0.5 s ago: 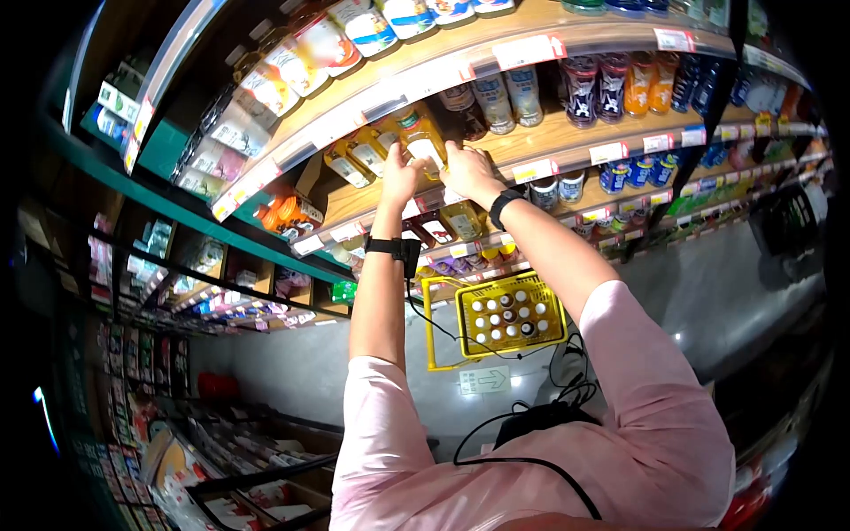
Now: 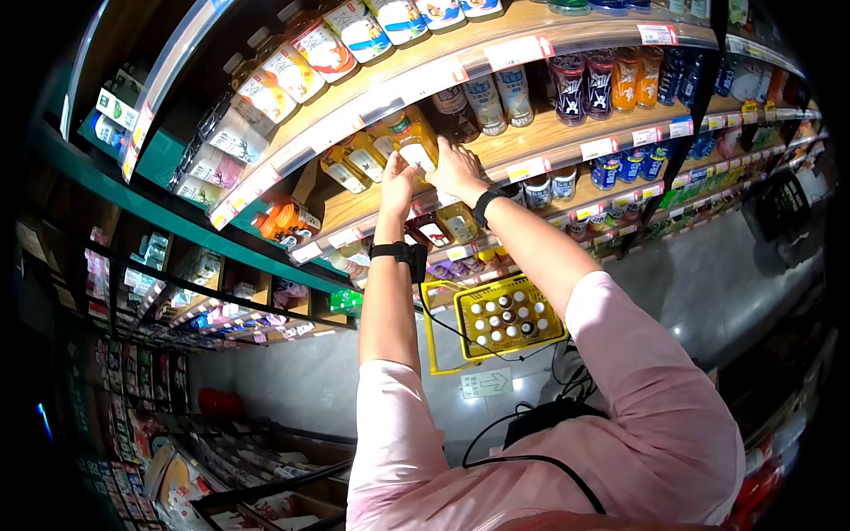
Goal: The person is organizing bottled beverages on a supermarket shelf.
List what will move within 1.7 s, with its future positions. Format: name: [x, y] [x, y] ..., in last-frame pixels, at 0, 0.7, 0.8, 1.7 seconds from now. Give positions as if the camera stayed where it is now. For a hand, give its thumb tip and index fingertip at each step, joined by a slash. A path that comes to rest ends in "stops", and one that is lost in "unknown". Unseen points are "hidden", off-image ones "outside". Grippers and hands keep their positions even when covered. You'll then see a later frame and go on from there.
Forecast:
yellow drink bottle with white label: [414, 142] [409, 185] [409, 185] hidden
left hand: [416, 161]/[412, 141] [413, 177]/[389, 162] [416, 233]/[410, 222] [491, 457]/[499, 462]
right hand: [433, 165]/[442, 138] [451, 166]/[452, 136] [490, 221]/[484, 200] [539, 314]/[533, 304]

